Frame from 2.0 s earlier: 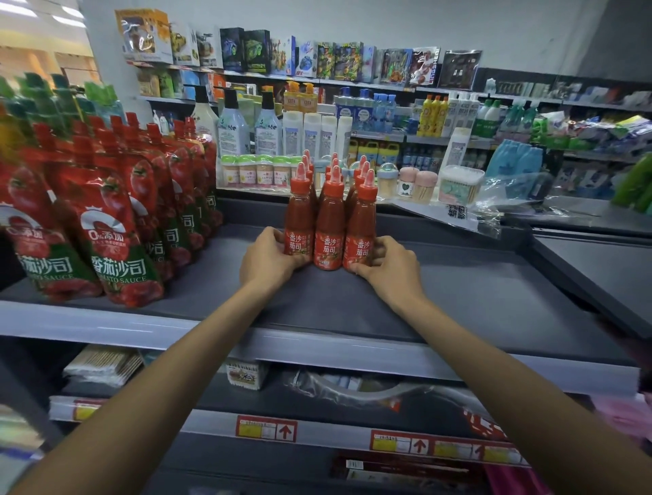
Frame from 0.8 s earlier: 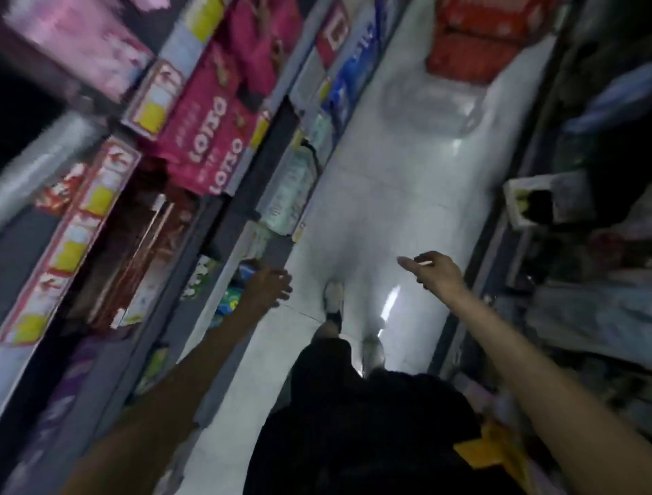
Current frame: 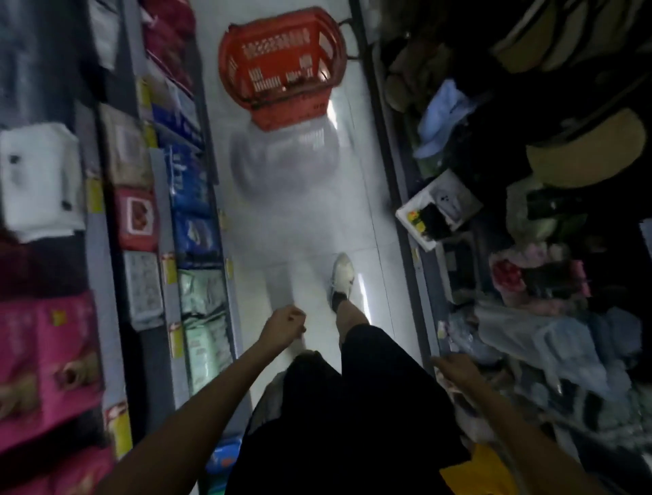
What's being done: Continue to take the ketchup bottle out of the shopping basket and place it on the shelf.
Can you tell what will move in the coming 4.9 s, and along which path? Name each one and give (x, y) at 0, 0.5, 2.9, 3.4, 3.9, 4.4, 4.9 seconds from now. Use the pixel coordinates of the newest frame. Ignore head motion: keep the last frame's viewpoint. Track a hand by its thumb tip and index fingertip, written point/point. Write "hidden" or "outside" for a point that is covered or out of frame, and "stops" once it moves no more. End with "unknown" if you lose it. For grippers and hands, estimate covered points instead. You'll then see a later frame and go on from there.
red ketchup squeeze bottle: hidden hidden (284, 71) (273, 77) (261, 84) outside outside
red ketchup squeeze bottle: hidden hidden hidden hidden (292, 93) outside outside
left hand: (301, 317)/(304, 321) (229, 215)/(226, 221) unknown
right hand: (430, 362)/(438, 373) (332, 109)/(333, 114) (289, 70)/(290, 74) unknown

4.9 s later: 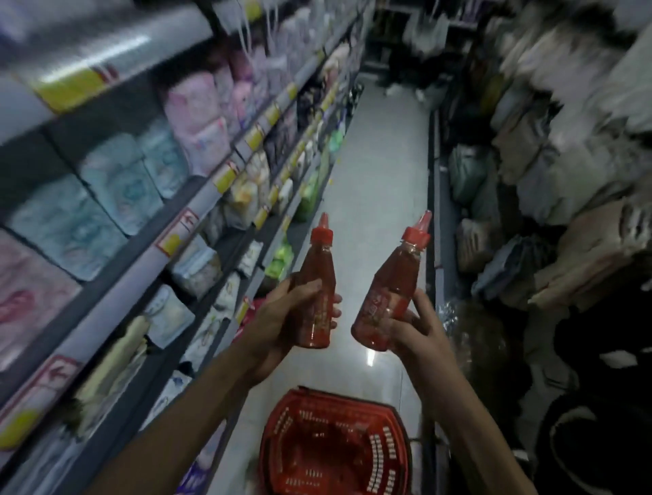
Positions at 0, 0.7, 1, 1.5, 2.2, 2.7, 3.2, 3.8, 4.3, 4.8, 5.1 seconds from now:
red ketchup squeeze bottle: (390, 291) outside hidden hidden hidden hidden hidden hidden hidden hidden hidden

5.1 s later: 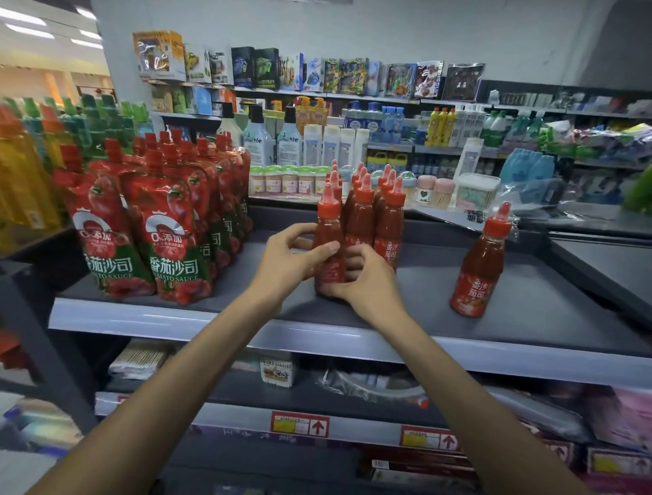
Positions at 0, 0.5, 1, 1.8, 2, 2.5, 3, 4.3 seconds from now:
red ketchup squeeze bottle: (329, 248) (328, 242) (318, 247) (327, 238) stops
red ketchup squeeze bottle: (480, 268) (480, 268) (480, 268) (480, 268) (480, 268) (480, 268) (480, 268) (360, 249)
left hand: (337, 245)/(330, 230) (317, 231)/(315, 227) (328, 256)/(314, 241) (335, 261)/(317, 242) (336, 259)/(319, 242) (334, 269)/(315, 250) (396, 298)/(390, 282) (339, 280)/(311, 254)
right hand: (319, 287)/(337, 257) (331, 296)/(338, 257) (345, 293)/(342, 270) (318, 273)/(333, 259) (322, 271)/(336, 256) (326, 281)/(335, 259) (442, 306)/(447, 287) (345, 283)/(362, 260)

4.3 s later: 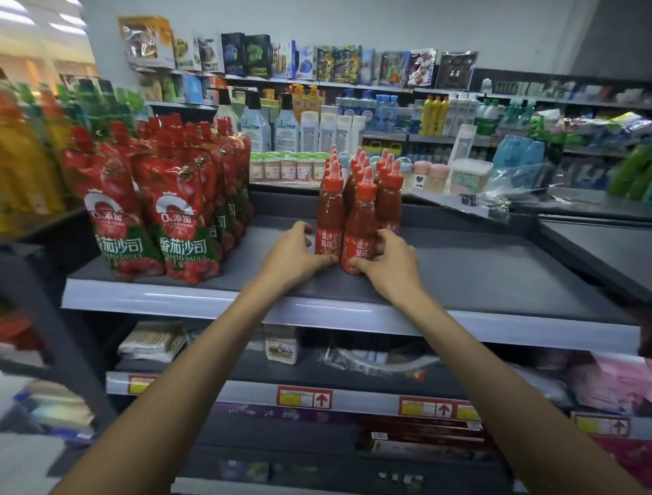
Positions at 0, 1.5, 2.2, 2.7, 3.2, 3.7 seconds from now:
red ketchup squeeze bottle: (361, 229) (363, 220) (408, 248) hidden hidden hidden
left hand: (341, 259)/(313, 235) (340, 257)/(322, 241) (499, 447)/(501, 437) outside outside outside
right hand: (346, 262)/(362, 240) (348, 260)/(364, 245) outside outside outside outside

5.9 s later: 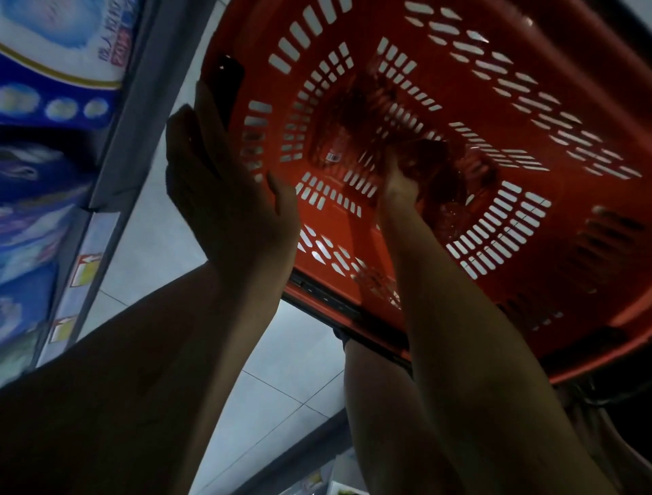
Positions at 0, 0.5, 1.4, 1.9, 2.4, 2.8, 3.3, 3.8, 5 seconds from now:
red ketchup squeeze bottle: (339, 128) (344, 130) (388, 131) hidden hidden hidden hidden hidden hidden
red ketchup squeeze bottle: hidden (411, 210) outside hidden hidden hidden hidden hidden hidden

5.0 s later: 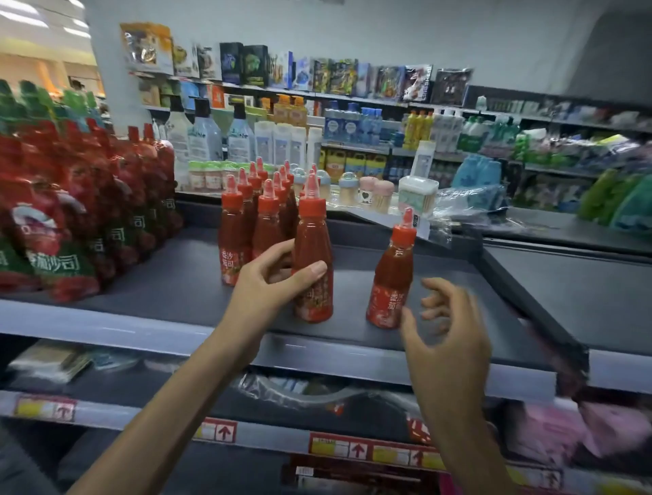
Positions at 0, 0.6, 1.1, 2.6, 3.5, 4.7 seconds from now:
red ketchup squeeze bottle: (313, 257) (307, 259) (303, 250) (299, 245) stops
red ketchup squeeze bottle: (392, 278) (392, 278) (392, 278) (392, 278) (385, 277) (217, 253)
left hand: (321, 269)/(314, 245) (303, 282)/(293, 235) (254, 273)/(221, 234) (240, 272)/(215, 265) (399, 296)/(384, 263) (199, 275)/(192, 258)
right hand: (401, 314)/(422, 284) (286, 296)/(303, 273) (286, 278)/(306, 262) (290, 288)/(316, 257) (364, 320)/(383, 289) (233, 301)/(248, 273)

